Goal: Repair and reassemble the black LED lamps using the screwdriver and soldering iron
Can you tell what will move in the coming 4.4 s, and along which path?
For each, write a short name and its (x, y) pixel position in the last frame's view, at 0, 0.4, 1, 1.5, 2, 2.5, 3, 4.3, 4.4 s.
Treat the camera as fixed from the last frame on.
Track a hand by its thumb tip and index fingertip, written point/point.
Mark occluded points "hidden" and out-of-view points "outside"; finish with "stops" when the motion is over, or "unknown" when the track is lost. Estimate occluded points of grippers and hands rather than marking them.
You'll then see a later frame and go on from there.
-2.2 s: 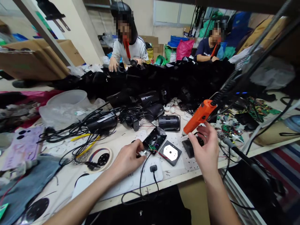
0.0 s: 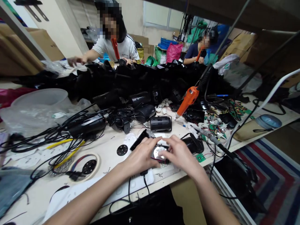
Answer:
orange electric screwdriver: (188, 101) (188, 101) (190, 125) (208, 131) (184, 128) (220, 136) (245, 146) (222, 126) (222, 126)
left hand: (160, 166)/(162, 141) (164, 154)/(166, 149) (164, 154)/(166, 151) (161, 145)/(165, 140) (159, 141)/(157, 144) (165, 144)/(165, 147) (164, 149)/(166, 153) (166, 151)/(168, 155) (166, 152)/(167, 156)
right hand: (162, 148)/(161, 138) (177, 101)/(184, 98) (175, 122)/(180, 121) (184, 126)/(189, 124) (170, 123)/(176, 122) (193, 129)/(196, 125) (208, 137)/(209, 131) (265, 138)/(199, 110) (265, 139)/(197, 111)

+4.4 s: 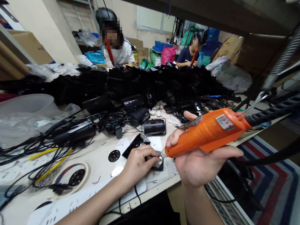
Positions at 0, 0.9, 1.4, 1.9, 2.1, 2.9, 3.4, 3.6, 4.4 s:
orange electric screwdriver: (207, 133) (187, 136) (180, 136) (175, 139) (176, 138) (181, 137) (179, 137) (181, 138) (182, 139)
left hand: (160, 158)/(161, 162) (155, 161)/(159, 154) (156, 162)/(156, 157) (156, 161)/(156, 159) (155, 162)/(156, 158) (156, 162)/(158, 155) (156, 162)/(158, 155) (156, 161)/(157, 156) (155, 160)/(155, 159)
right hand: (251, 144)/(185, 115) (211, 144)/(170, 130) (199, 140)/(165, 132) (198, 148)/(160, 137) (195, 145)/(160, 136) (199, 138)/(164, 133) (197, 138)/(165, 135) (198, 140)/(166, 135) (199, 142)/(165, 134)

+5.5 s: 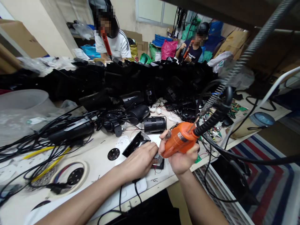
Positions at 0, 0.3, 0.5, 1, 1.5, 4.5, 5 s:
orange electric screwdriver: (179, 139) (179, 140) (179, 139) (178, 141) (187, 140) hidden (222, 201)
left hand: (156, 159)/(159, 157) (158, 162)/(159, 157) (156, 160)/(160, 158) (155, 159)/(160, 158) (155, 160)/(160, 157) (66, 201)/(71, 193) (135, 185)/(136, 189)
right hand: (193, 143)/(168, 136) (197, 144)/(164, 136) (195, 143)/(162, 139) (194, 146)/(161, 147) (208, 146)/(166, 135) unknown

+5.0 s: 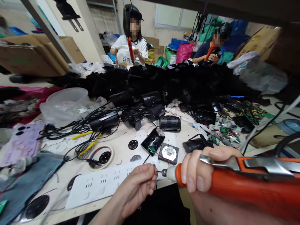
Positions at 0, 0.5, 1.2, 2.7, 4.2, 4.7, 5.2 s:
orange electric screwdriver: (239, 178) (240, 179) (218, 137) (196, 133) (223, 128) (217, 126) (199, 127)
left hand: (156, 167)/(155, 173) (155, 160)/(160, 166) (172, 154)/(177, 150) (170, 152)/(173, 154) (169, 139)/(170, 142) (169, 146)/(170, 149) (168, 143)/(171, 144)

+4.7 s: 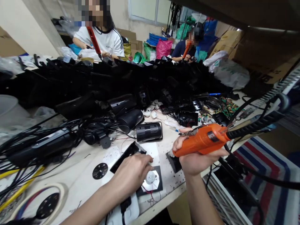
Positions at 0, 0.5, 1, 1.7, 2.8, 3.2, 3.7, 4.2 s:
orange electric screwdriver: (202, 141) (181, 144) (232, 190) (162, 197) (145, 181) (207, 183) (188, 173) (183, 156)
square black lamp panel with silver disc: (151, 180) (151, 180) (151, 180) (149, 186) (149, 185) (151, 180) (153, 169) (153, 169)
left hand: (150, 164)/(151, 166) (147, 162)/(151, 161) (147, 172)/(145, 175) (139, 189)/(141, 183) (144, 187)/(143, 182) (141, 195)/(146, 174) (139, 173)/(145, 165) (150, 164)/(151, 166)
right hand: (231, 152)/(182, 133) (204, 150)/(165, 139) unknown

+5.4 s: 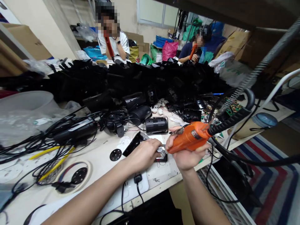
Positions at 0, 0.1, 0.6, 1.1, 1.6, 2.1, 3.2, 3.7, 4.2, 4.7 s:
orange electric screwdriver: (188, 138) (188, 138) (182, 136) (183, 135) (183, 136) (201, 137) (171, 130) (160, 127) (184, 129) (184, 132)
right hand: (201, 140)/(173, 132) (198, 139)/(173, 132) (199, 140)/(166, 132) (199, 139)/(166, 132) (201, 136)/(167, 129) (226, 143)/(176, 129) unknown

